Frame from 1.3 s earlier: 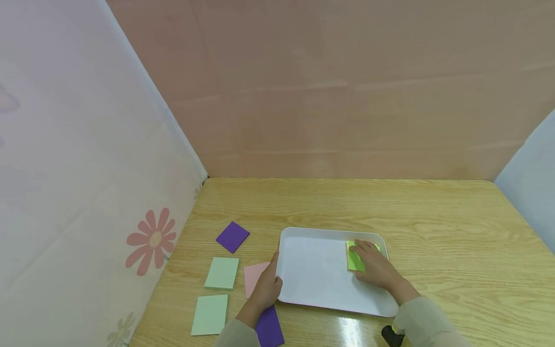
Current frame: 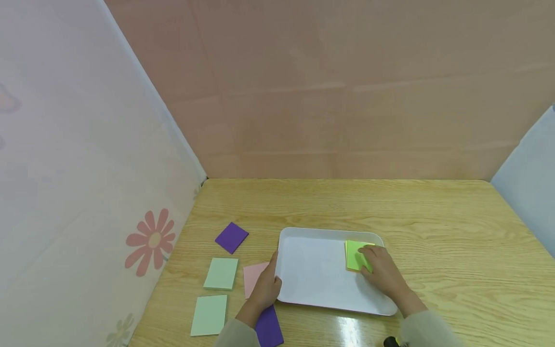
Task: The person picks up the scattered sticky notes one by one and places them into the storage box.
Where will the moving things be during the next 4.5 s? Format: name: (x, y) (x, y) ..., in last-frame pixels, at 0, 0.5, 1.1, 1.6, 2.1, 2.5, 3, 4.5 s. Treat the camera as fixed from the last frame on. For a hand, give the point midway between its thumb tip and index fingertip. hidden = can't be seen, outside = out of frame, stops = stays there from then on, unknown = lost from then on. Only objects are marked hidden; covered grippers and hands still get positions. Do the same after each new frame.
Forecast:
right hand: (368, 262) (379, 263) (388, 266) (395, 268) stops

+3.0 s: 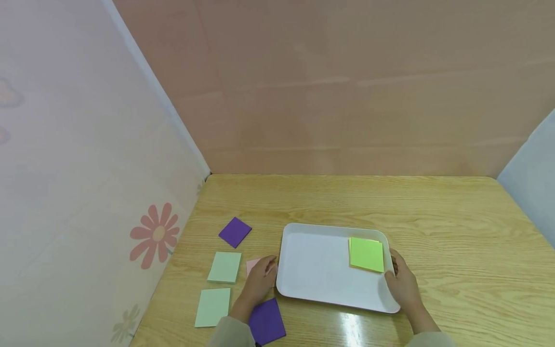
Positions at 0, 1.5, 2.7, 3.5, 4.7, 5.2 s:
pink sticky note pad: (259, 274) (261, 270) (258, 269) (270, 260) (306, 260) (313, 263)
left hand: (280, 264) (274, 276) (269, 272) (282, 262) (320, 266) (329, 271)

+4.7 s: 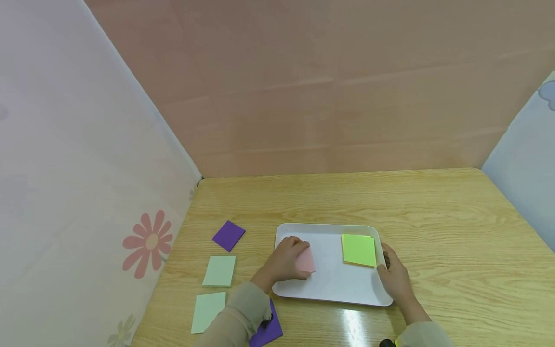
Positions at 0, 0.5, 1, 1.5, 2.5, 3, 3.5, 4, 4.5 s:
pink sticky note pad: (300, 259) (307, 261) (313, 261) (319, 257) (325, 252) (328, 247) stops
left hand: (314, 264) (323, 268) (328, 267) (334, 265) (341, 259) (334, 257) (326, 254) (307, 243) (283, 233)

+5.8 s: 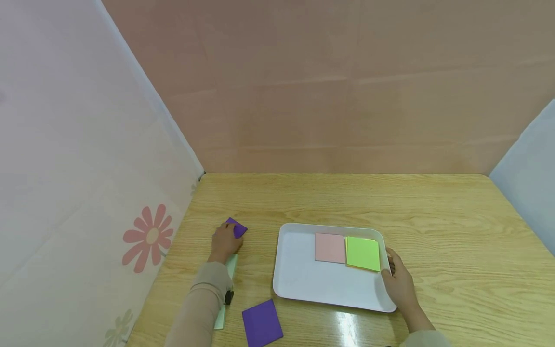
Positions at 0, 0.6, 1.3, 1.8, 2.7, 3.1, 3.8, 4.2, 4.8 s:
purple sticky note pad: (231, 231) (231, 231) (238, 233) (247, 228) (286, 229) (301, 236) (318, 242) (323, 246) (324, 252)
left hand: (240, 233) (236, 232) (242, 235) (252, 229) (291, 232) (307, 241) (327, 249) (330, 253) (333, 259)

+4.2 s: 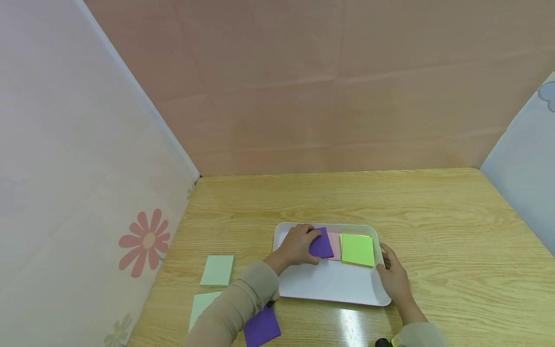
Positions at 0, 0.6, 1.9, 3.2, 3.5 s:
left hand: (326, 250) (329, 257) (330, 256) (316, 259) (299, 258)

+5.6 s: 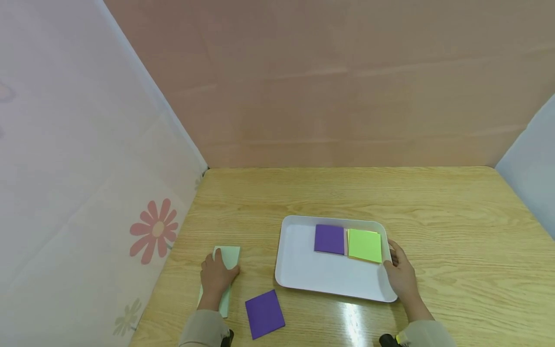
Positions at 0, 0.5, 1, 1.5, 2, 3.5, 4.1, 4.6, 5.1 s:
pale mint green sticky note pad: (225, 260) (228, 258) (246, 243) (275, 237) (305, 237) (330, 244) (329, 243) (330, 239) (331, 238)
left hand: (229, 262) (233, 260) (250, 247) (280, 242) (310, 244) (336, 252) (338, 251) (335, 249) (326, 252)

